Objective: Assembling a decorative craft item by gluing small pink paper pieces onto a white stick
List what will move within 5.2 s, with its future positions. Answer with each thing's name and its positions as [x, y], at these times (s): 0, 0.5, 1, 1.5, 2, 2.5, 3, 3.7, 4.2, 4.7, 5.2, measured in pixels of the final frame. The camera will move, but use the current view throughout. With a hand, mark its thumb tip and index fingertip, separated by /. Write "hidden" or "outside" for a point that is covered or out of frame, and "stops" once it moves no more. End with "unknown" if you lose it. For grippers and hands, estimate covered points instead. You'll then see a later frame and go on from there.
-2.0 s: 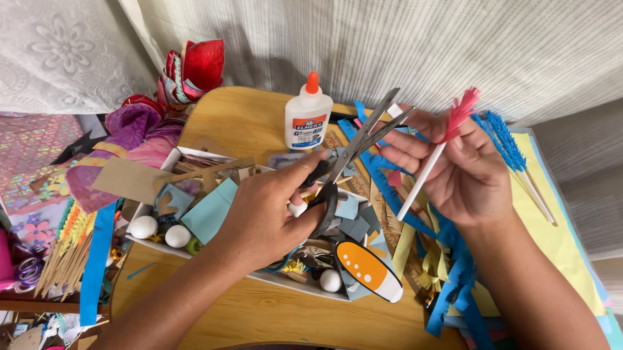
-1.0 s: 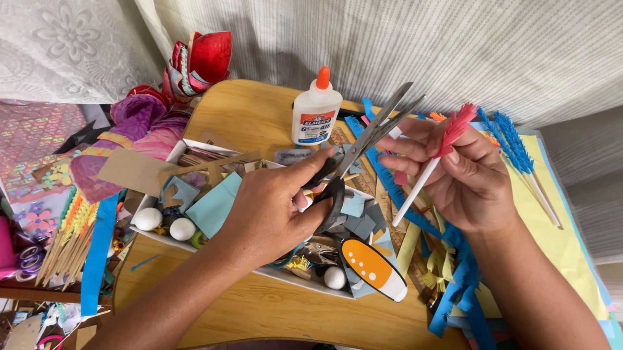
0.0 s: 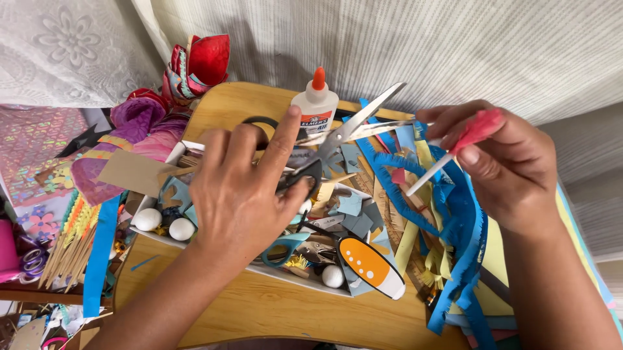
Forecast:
black-handled scissors: [331, 145] [333, 147] [334, 146] [350, 164] [347, 166] [345, 161] [329, 198] [328, 196] [281, 194] stops
white stick with pink paper fringe: [450, 156] [357, 210] [380, 192] [443, 171] [441, 177] [464, 167] [485, 152] [487, 150] [477, 146] [470, 146] [426, 140]
small white tape strip: hidden hidden hidden [395, 152] [395, 165] [413, 153] [432, 117] [466, 144] [450, 140] [444, 140] [407, 129]
left hand: [297, 175]/[294, 111] [280, 160]/[305, 119] [280, 165]/[303, 119] [300, 175]/[324, 130] [300, 176]/[323, 132] [302, 189]/[314, 125] [302, 221]/[293, 188] [303, 223]/[290, 205] [335, 185]/[344, 193] [350, 174]/[353, 174] [376, 167]/[370, 177]
right hand: [465, 150]/[446, 141] [370, 199]/[374, 206] [388, 194]/[389, 191] [452, 164]/[426, 131] [451, 171]/[428, 167] [475, 161]/[457, 160] [495, 138]/[481, 142] [494, 134]/[485, 140] [484, 130]/[471, 140] [480, 130]/[463, 136] [432, 124]/[418, 121]

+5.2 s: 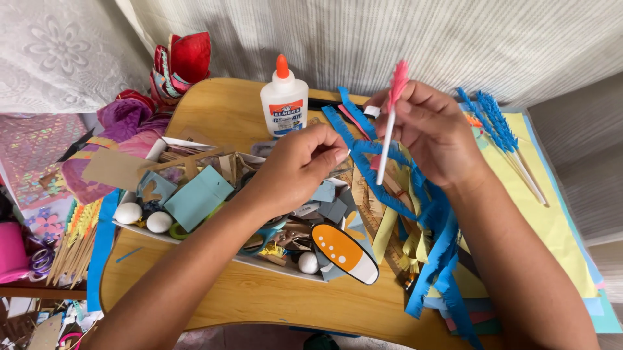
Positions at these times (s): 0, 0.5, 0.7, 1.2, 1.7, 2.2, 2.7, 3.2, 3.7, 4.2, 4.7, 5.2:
white stick with pink paper fringe: [390, 122] [387, 119] [388, 117] [377, 115] [379, 116] [371, 117] [371, 115] [372, 111] [375, 112] [390, 106] [382, 108] [378, 113]
small white tape strip: [371, 112] hidden hidden hidden hidden hidden [395, 76] [388, 78] [382, 79] [378, 80] hidden hidden
tiny white tape scrap: [349, 152] [350, 114] [350, 95] [353, 29] [342, 27] [330, 27] [328, 23] [328, 18] [329, 22] [341, 41] hidden hidden
left hand: [344, 152]/[339, 162] [384, 117]/[382, 129] [382, 116]/[385, 105] [375, 108]/[348, 40] [379, 115]/[340, 38] [373, 101]/[333, 39] [373, 101]/[330, 34] [367, 105]/[328, 30] [365, 102]/[328, 33] [338, 98]/[337, 51] [351, 106]/[357, 104] [344, 108]/[345, 112]
right hand: [395, 105]/[382, 104] [396, 109]/[388, 102] [397, 108]/[389, 102] [384, 113]/[380, 108] [387, 112]/[388, 105] [365, 130]/[370, 98] [364, 130]/[383, 114] [366, 130]/[377, 101] [371, 134]/[376, 94] [390, 128]/[395, 91] [381, 132]/[390, 95] [379, 138]/[379, 99]

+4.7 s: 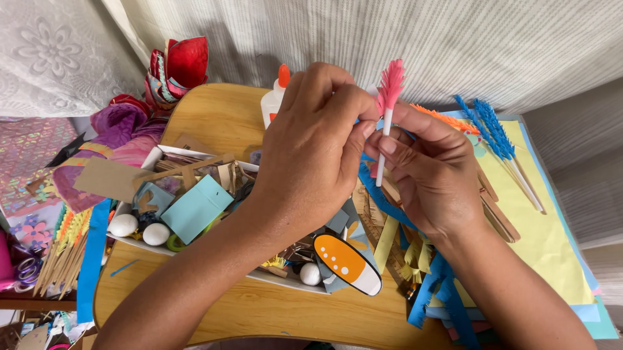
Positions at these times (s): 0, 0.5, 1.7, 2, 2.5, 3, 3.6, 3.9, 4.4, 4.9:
white stick with pink paper fringe: [387, 122] [383, 126] [372, 133] [374, 132] [385, 124] [380, 130] stops
small white tape strip: hidden hidden hidden [358, 102] [376, 113] [359, 97] [356, 95] [373, 116] [375, 116] [373, 106]
left hand: [358, 120]/[364, 118] [351, 121]/[352, 126] [358, 123]/[350, 126] [365, 121]/[349, 123] [366, 121]/[369, 118] [375, 118]/[363, 124] [361, 115]/[362, 121] [365, 112]/[368, 118] [364, 113]/[367, 119] [362, 116]/[371, 118]
right hand: [385, 145]/[394, 108] [383, 150]/[383, 111] [367, 156]/[371, 123] [373, 155]/[372, 120] [382, 146]/[377, 109] [378, 152]/[382, 116] [377, 152]/[381, 116] [381, 148]/[376, 112] stops

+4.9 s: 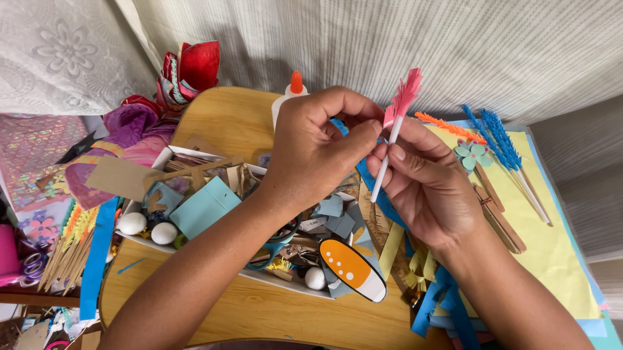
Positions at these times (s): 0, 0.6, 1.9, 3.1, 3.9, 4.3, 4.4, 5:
small white tape strip: [385, 112] [383, 102] [379, 99] hidden [378, 101] [378, 101] [377, 100] hidden
left hand: [375, 121]/[384, 123] [371, 107]/[359, 96] [375, 118]/[369, 129] [372, 118]/[371, 125] [377, 122]/[376, 128] [373, 127]/[370, 129] [374, 125]/[373, 129] [372, 130]/[375, 131]
right hand: [393, 155]/[388, 120] [399, 148]/[401, 116] [390, 159]/[399, 123] [389, 158]/[398, 124] [388, 157]/[399, 123] [386, 159]/[395, 126] [388, 160]/[397, 123] [392, 156]/[387, 124]

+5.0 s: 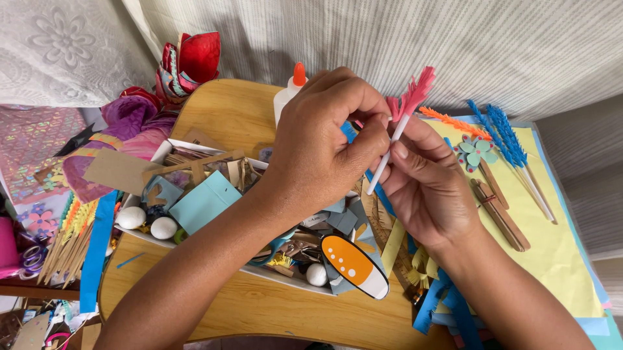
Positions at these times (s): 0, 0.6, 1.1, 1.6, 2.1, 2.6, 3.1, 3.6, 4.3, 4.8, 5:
small white tape strip: hidden hidden hidden hidden [377, 99] hidden hidden hidden hidden [390, 111] hidden
left hand: [376, 123]/[378, 124] [377, 120]/[378, 126] [378, 114]/[382, 127] [376, 121]/[381, 121] [379, 123]/[380, 121] [381, 116]/[380, 127] [388, 113]/[383, 123] [381, 117]/[383, 121] [378, 121]/[386, 120] [369, 104]/[365, 86] [389, 111]/[372, 119]

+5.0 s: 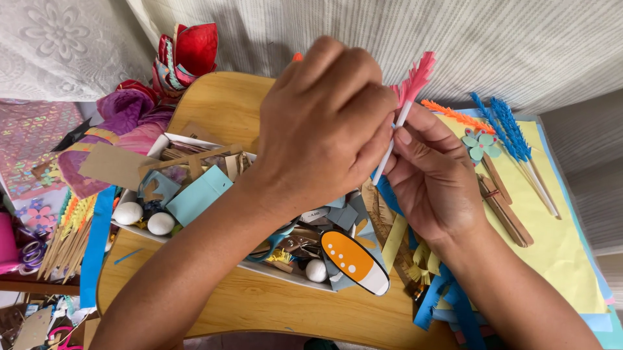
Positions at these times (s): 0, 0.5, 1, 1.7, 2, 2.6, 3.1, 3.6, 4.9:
white stick with pink paper fringe: [401, 119] [399, 122] [390, 124] [397, 121] [394, 123] stops
left hand: [393, 104]/[375, 112] [371, 95]/[368, 113] [380, 107]/[361, 111] [365, 94]/[363, 116] [357, 97]/[359, 116] [362, 100]/[360, 116] [362, 97]/[359, 115] [366, 104]/[357, 118] [374, 109]/[360, 120]
right hand: [399, 139]/[401, 103] [398, 143]/[401, 112] [390, 144]/[393, 112] [398, 142]/[402, 111] [396, 146]/[403, 114] stops

